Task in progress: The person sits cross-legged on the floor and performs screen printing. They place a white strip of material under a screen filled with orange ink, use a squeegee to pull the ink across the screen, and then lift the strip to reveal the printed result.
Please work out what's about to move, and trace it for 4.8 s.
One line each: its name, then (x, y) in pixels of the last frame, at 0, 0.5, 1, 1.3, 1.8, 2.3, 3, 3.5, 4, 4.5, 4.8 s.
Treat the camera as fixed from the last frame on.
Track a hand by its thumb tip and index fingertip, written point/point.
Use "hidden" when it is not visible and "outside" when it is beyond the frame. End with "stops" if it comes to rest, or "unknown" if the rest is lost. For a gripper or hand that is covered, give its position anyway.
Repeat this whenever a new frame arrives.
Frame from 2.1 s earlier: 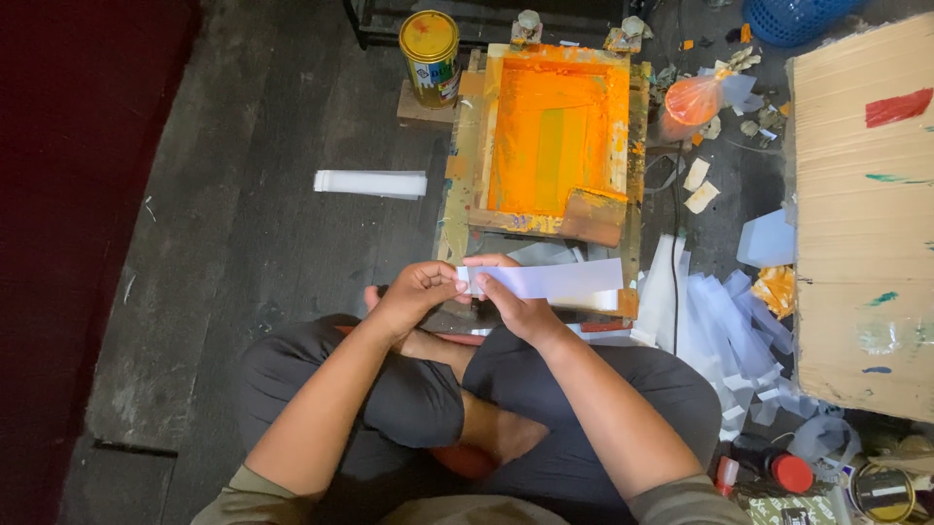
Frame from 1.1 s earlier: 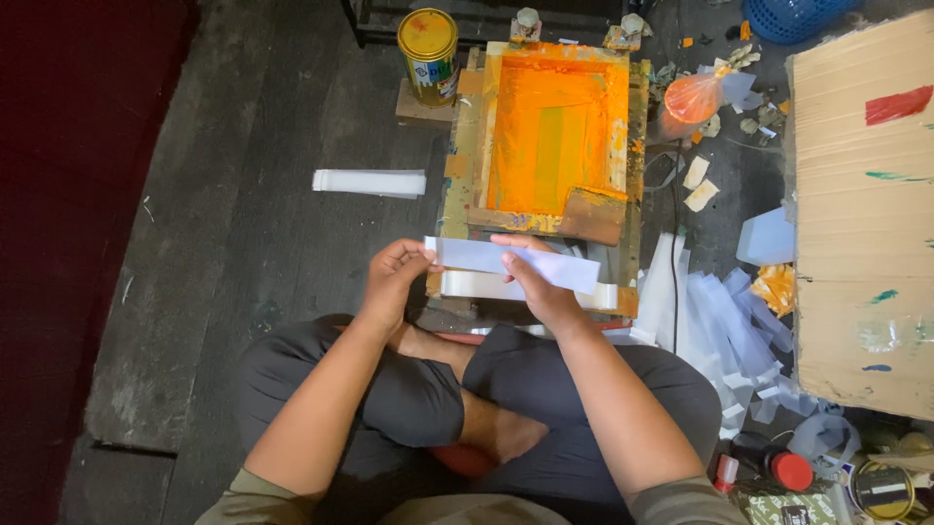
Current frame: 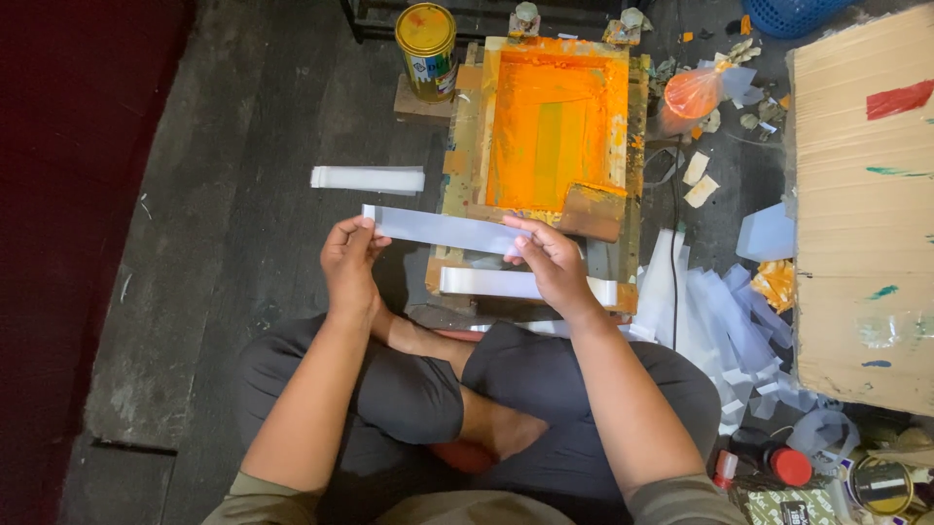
translucent white strip: (447, 230) (438, 230) (408, 257) (410, 270) (413, 272) (438, 247) (464, 229) (465, 227) (478, 223) stops
left hand: (367, 223)/(368, 220) (357, 219)/(358, 220) (435, 256)/(447, 238) (451, 285)/(443, 274) (454, 282)/(450, 280) (420, 251)/(430, 255) (388, 227)/(392, 224) (390, 230)/(388, 226) (387, 237)/(396, 219) (402, 235)/(395, 218) (405, 237)/(398, 221)
right hand: (517, 239)/(505, 220) (514, 241)/(506, 227) (483, 262)/(481, 254) (465, 280)/(465, 271) (469, 277)/(468, 267) (515, 246)/(513, 236) (541, 231)/(538, 223) (546, 232)/(542, 224) (553, 228)/(551, 222) (539, 230)/(551, 201) (547, 227)/(554, 194)

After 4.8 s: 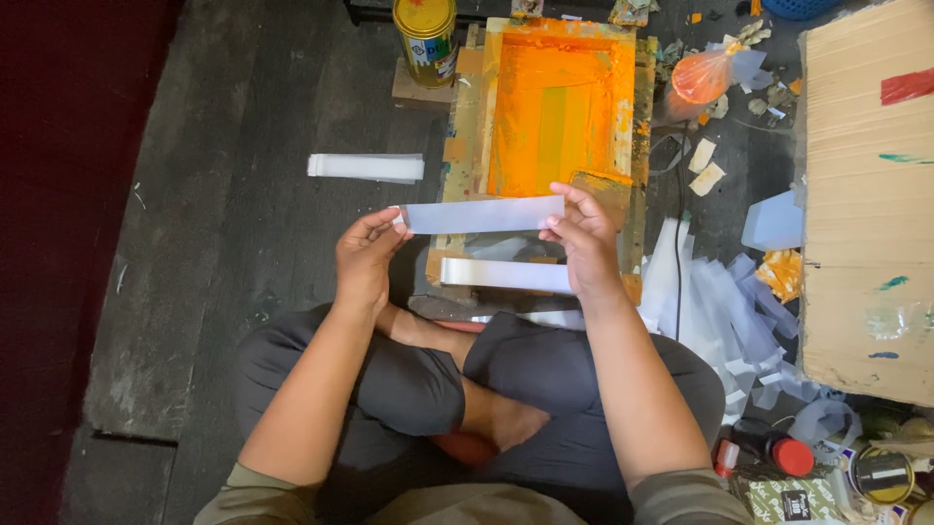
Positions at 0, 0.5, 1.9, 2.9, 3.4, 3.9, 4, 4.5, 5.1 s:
translucent white strip: (482, 216) (505, 233) (511, 239) (452, 221) (445, 220) (446, 227) (446, 226) (423, 236) (397, 239)
left hand: (403, 228)/(396, 212) (421, 240)/(415, 221) (430, 239)/(423, 224) (383, 215)/(372, 209) (375, 220)/(395, 194) (345, 225)/(397, 196) (346, 226)/(398, 198) (410, 237)/(423, 217) (464, 265)/(460, 256)
right hand: (549, 217)/(556, 184) (512, 248)/(501, 212) (517, 234)/(510, 219) (534, 220)/(526, 205) (525, 224)/(518, 211) (526, 223)/(516, 211) (527, 222)/(517, 210) (511, 233)/(500, 223) (468, 264)/(462, 250)

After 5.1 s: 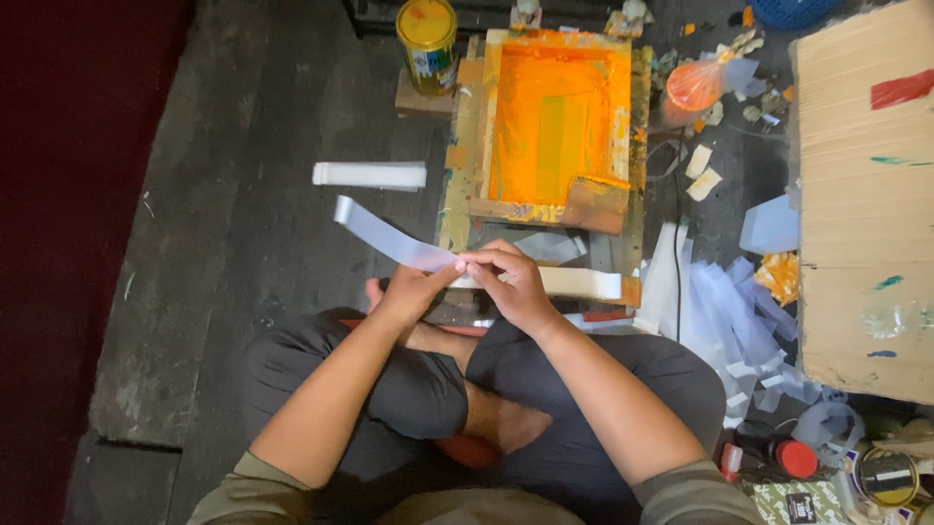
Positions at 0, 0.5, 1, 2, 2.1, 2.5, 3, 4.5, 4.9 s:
translucent white strip: (397, 245) (419, 237) (444, 240) (377, 181) (383, 179) (390, 182) (395, 182) (364, 181) (364, 181)
left hand: (463, 271)/(458, 262) (421, 244)/(417, 232) (369, 241)/(374, 239) (321, 184)/(319, 183) (329, 182)/(328, 179) (333, 184)/(330, 173) (351, 201)/(352, 168) (393, 199)/(357, 123) (467, 310)/(471, 247)
right hand: (466, 268)/(460, 255) (492, 264)/(484, 254) (514, 268)/(508, 255) (404, 184)/(396, 180) (408, 190)/(409, 182) (410, 192)/(415, 181) (410, 195)/(411, 162) (485, 248)/(498, 188) (562, 300)/(570, 252)

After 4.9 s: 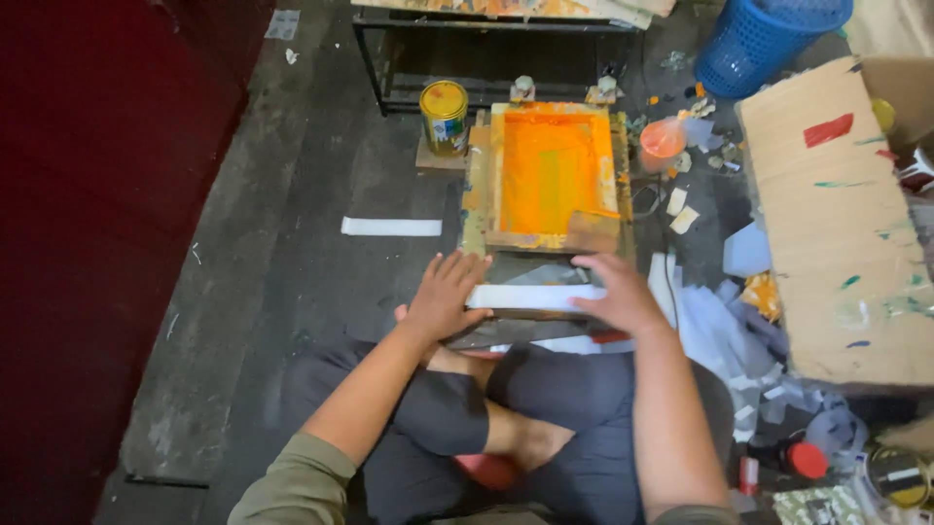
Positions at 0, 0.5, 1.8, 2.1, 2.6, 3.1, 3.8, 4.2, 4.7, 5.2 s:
translucent white strip: (537, 298) (537, 298) (532, 290) (534, 290) (534, 272) (537, 252) (507, 234) (508, 249) (530, 268) (533, 266)
left hand: (488, 319)/(490, 258) (491, 317)/(490, 269) (495, 307)/(491, 280) (495, 305)/(491, 278) (492, 293)/(489, 262) (484, 269)/(473, 234) (456, 250)/(443, 228) (450, 256)/(440, 239) (463, 276)/(456, 268) (464, 272)/(460, 271)
right hand: (574, 305)/(577, 262) (573, 314)/(566, 282) (574, 307)/(567, 287) (575, 304)/(566, 284) (574, 289)/(568, 259) (587, 280)/(592, 244) (553, 242)/(575, 218) (523, 253)/(528, 227) (503, 274)/(496, 258) (504, 273)/(495, 253)

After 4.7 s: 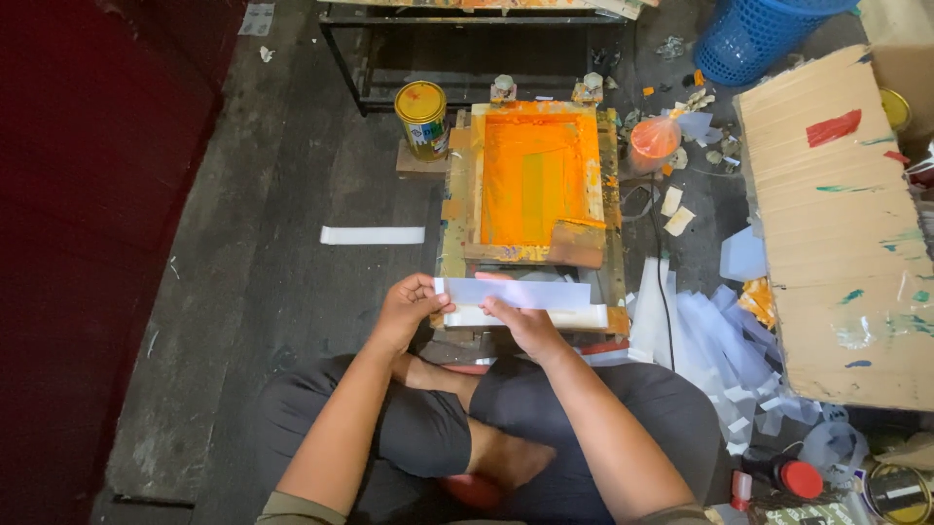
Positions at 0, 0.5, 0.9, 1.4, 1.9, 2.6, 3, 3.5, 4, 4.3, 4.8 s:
translucent white strip: (514, 293) (518, 292) (533, 305) (538, 303) (517, 291) (475, 270) (468, 268) (464, 268) stops
left hand: (447, 298)/(440, 288) (448, 294)/(444, 292) (462, 307)/(460, 303) (466, 307)/(466, 306) (446, 286)/(449, 288) (403, 266)/(410, 266) (396, 265)/(402, 265) (394, 265)/(400, 263) (391, 263)/(396, 261) stops
right hand: (485, 302)/(478, 282) (487, 300)/(478, 277) (476, 302)/(468, 279) (482, 301)/(472, 290) (503, 288)/(490, 274) (525, 273)/(518, 256) (530, 270)/(520, 255) (534, 267)/(519, 254) (533, 266)/(526, 256) stops

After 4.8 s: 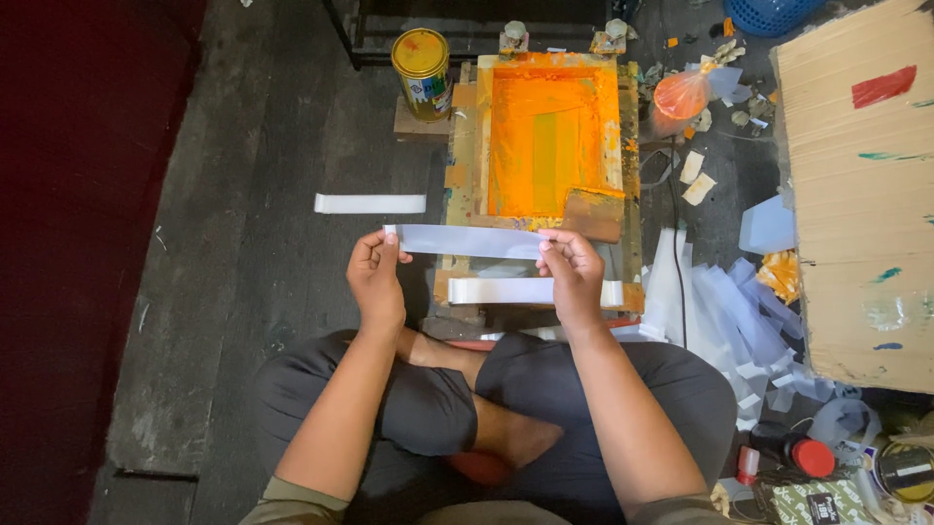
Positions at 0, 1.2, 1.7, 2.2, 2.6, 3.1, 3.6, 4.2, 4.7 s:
translucent white strip: (466, 241) (426, 284) (433, 296) (431, 295) (426, 289) (441, 270) (475, 247) (476, 241) (477, 236)
left hand: (390, 237)/(393, 232) (466, 281)/(474, 250) (484, 297)/(490, 285) (476, 290)/(484, 282) (463, 284)/(477, 273) (454, 256)/(448, 255) (400, 235)/(421, 229) (409, 233)/(408, 240) (409, 233)/(410, 235)
right hand: (544, 245)/(542, 233) (496, 283)/(487, 262) (479, 297)/(472, 276) (480, 299)/(473, 274) (492, 288)/(488, 266) (519, 268)/(515, 248) (555, 250)/(556, 232) (555, 245)/(563, 218) (554, 242)/(558, 229)

